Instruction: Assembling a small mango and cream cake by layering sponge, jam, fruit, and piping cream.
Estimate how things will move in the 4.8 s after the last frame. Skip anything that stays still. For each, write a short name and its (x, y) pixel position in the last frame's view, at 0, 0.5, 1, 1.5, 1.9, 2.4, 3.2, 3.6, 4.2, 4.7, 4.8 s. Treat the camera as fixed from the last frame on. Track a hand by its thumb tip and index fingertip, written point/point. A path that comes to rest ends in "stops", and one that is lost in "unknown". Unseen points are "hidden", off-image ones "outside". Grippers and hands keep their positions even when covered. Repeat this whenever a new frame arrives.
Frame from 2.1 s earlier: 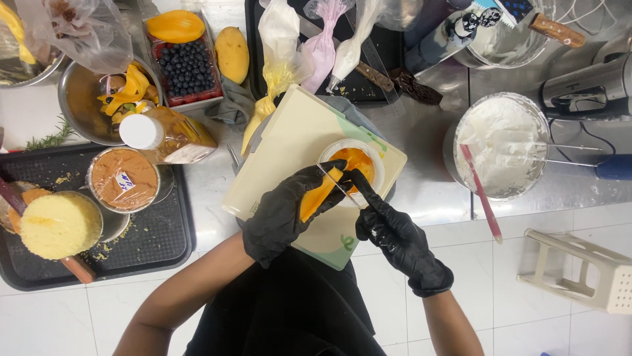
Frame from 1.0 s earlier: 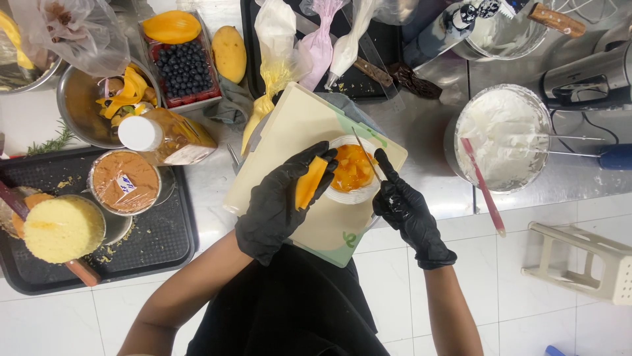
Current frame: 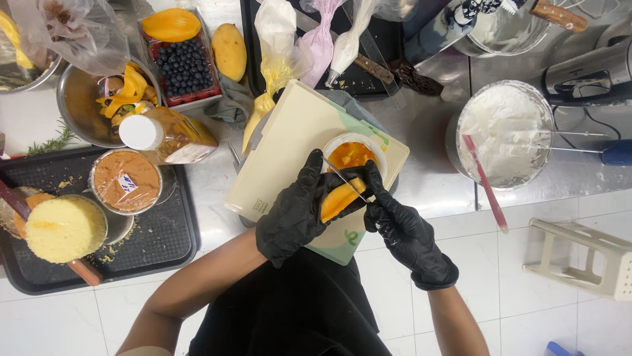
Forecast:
yellow-handled knife: (362, 197) (361, 194) (357, 194) (364, 194) (372, 194) (364, 190) (376, 189) (355, 199) (351, 186) (356, 190) (357, 191)
peeled mango slice: (340, 200) (342, 204) (332, 199) (322, 187) (329, 179) (341, 191) (328, 178) (336, 184) (339, 191) (340, 190) (331, 188)
left hand: (325, 168)/(353, 169) (332, 198)/(340, 173) (324, 187)/(342, 175) (311, 187)/(330, 171) (315, 170)/(335, 160) (328, 181)/(347, 176) (319, 176)/(331, 157) (324, 174)/(342, 165) (326, 182)/(339, 179) (327, 182)/(341, 176) (321, 180)/(336, 172)
right hand: (375, 220)/(373, 189) (366, 215)/(367, 190) (361, 216)/(362, 187) (365, 212)/(365, 180) (386, 214)/(374, 172) (368, 212)/(369, 175) (379, 209)/(379, 173) (361, 228)/(364, 182) (357, 210)/(356, 177) (359, 207)/(362, 174) (359, 208)/(361, 175)

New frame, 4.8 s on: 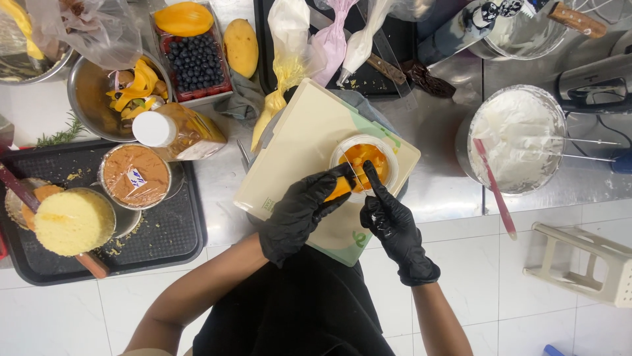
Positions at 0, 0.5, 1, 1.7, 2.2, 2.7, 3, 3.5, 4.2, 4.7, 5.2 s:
yellow-handled knife: (364, 192) (367, 196) (366, 198) (359, 199) (372, 190) (384, 178) (382, 179) (363, 200) (367, 191) (370, 175) (374, 184)
peeled mango slice: (339, 188) (301, 175) (312, 178) (343, 188) (312, 172) (315, 172) (319, 174) (346, 179) (345, 182) (302, 170) (310, 174)
left hand: (329, 179)/(344, 172) (289, 168)/(306, 153) (305, 171)/(321, 158) (333, 178)/(349, 172) (303, 157)/(318, 140) (305, 164)/(318, 142) (304, 152)/(327, 142) (332, 154)/(363, 151) (340, 177)/(350, 160) (294, 149)/(311, 135) (294, 149)/(321, 141)
right hand: (366, 208)/(369, 176) (367, 208)/(367, 173) (367, 216)/(366, 172) (366, 222)/(366, 186) (378, 195)/(372, 171) (389, 178)/(385, 150) (389, 186)/(382, 158) (369, 219)/(370, 184) (369, 204)/(373, 175) (375, 175)/(369, 149) (386, 199)/(373, 163)

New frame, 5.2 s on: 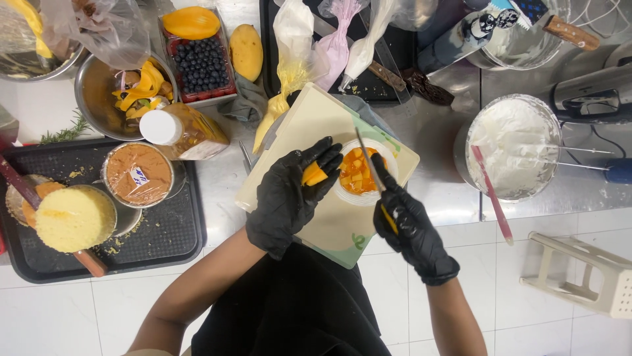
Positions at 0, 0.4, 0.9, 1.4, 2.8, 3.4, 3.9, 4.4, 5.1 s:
yellow-handled knife: (378, 185) (360, 201) (363, 194) (377, 188) (401, 195) (401, 200) (411, 211) (404, 223) (343, 203)
peeled mango slice: (314, 175) (347, 180) (359, 183) (352, 187) (364, 175) hidden hidden hidden hidden
large peeled mango piece: (191, 23) (191, 23) (191, 23) (191, 23) (191, 23) (191, 23) (189, 23) (204, 17) (164, 2)
left hand: (298, 150)/(326, 142) (328, 149)/(365, 149) (337, 158)/(376, 154) (353, 188)/(363, 170) (359, 167)/(373, 145) (351, 164)/(368, 138) outside (216, 38)/(210, 6) outside
right hand: (390, 200)/(377, 164) (375, 230)/(371, 185) (365, 211)/(370, 181) (373, 202)/(382, 169) (406, 202)/(390, 174) (410, 206)/(389, 181) (410, 225)/(400, 194) (400, 236)/(397, 210) (361, 232)/(348, 196)

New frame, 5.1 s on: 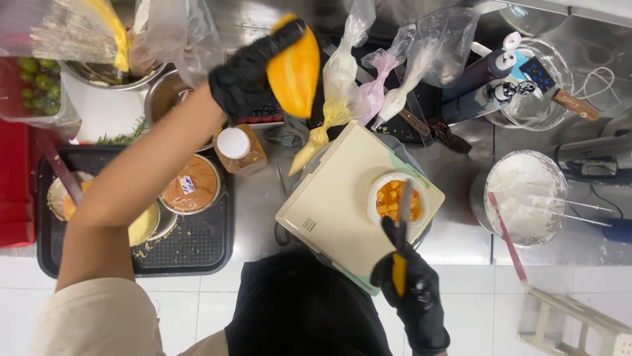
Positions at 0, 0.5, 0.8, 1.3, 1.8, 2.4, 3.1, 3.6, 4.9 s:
yellow-handled knife: (401, 242) (310, 267) (300, 283) (287, 287) (280, 284) (310, 267) (326, 255) (362, 258) (347, 251)
large peeled mango piece: (293, 69) (272, 213) (251, 233) (248, 236) (264, 240) (288, 249) (313, 254) (343, 262) (302, 264)
left hand: (296, 31)/(316, 42) (256, 176)/(280, 169) (224, 198)/(249, 188) (218, 205)/(239, 195) (234, 217)/(254, 201) (275, 215)/(292, 210) (301, 219)/(313, 206) (337, 225)/(355, 219) (296, 231)/(311, 225)
right hand: (419, 271)/(404, 236) (322, 278)/(316, 244) (312, 294)/(302, 265) (303, 299)/(292, 264) (298, 299)/(286, 266) (326, 278)/(321, 245) (338, 272)/(338, 239) (369, 276)/(377, 244) (361, 272)/(348, 236)

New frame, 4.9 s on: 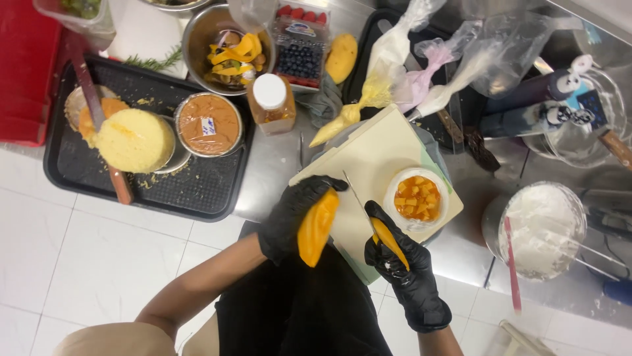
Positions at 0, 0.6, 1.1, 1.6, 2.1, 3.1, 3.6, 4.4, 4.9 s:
yellow-handled knife: (370, 222) (333, 213) (350, 232) (445, 239) (444, 222) (433, 214) (426, 216) (417, 222) (416, 215)
large peeled mango piece: (317, 227) (218, 186) stops
thin mango strip: (391, 243) (357, 224) (376, 228) (420, 210) (430, 215) (430, 198) (413, 200) (418, 203) (428, 212)
left hand: (324, 191)/(339, 190) (196, 171)/(200, 165) (292, 202)/(313, 174) (424, 208)/(435, 205) (430, 205)/(437, 207) (423, 198)/(434, 190) (413, 200)/(421, 186) (410, 202)/(424, 184) (422, 217)/(434, 205)
right hand: (381, 245)/(374, 210) (345, 233)/(336, 199) (368, 243)/(358, 254) (462, 259)/(443, 231) (447, 240)/(465, 208) (438, 234)/(444, 205) (434, 228)/(429, 205) (423, 241)/(428, 212) (415, 239)/(429, 209)

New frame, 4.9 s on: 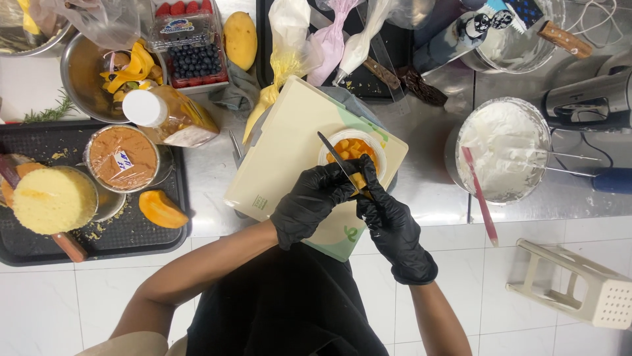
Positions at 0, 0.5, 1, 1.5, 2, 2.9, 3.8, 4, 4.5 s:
yellow-handled knife: (355, 185) (357, 185) (375, 185) (361, 194) (357, 189) (369, 183) (369, 181) (370, 185) (367, 186)
thin mango strip: (357, 181) (353, 185) (336, 164) (357, 175) (360, 184) (363, 184) (361, 174) stops
left hand: (352, 189)/(362, 171) (344, 188)/(353, 179) (331, 172)/(339, 148) (348, 175)/(360, 158) (348, 185)/(358, 170) (351, 178)/(365, 163) (347, 171)/(363, 162) (349, 175)/(362, 166) (351, 171)/(365, 157)
right hand: (363, 209)/(365, 175) (361, 205)/(365, 177) (385, 209)/(378, 172) (367, 217)/(377, 180) (370, 214)/(373, 181) (378, 202)/(376, 170) (381, 200)/(383, 166) (375, 209)/(384, 170) (373, 209)/(385, 170)

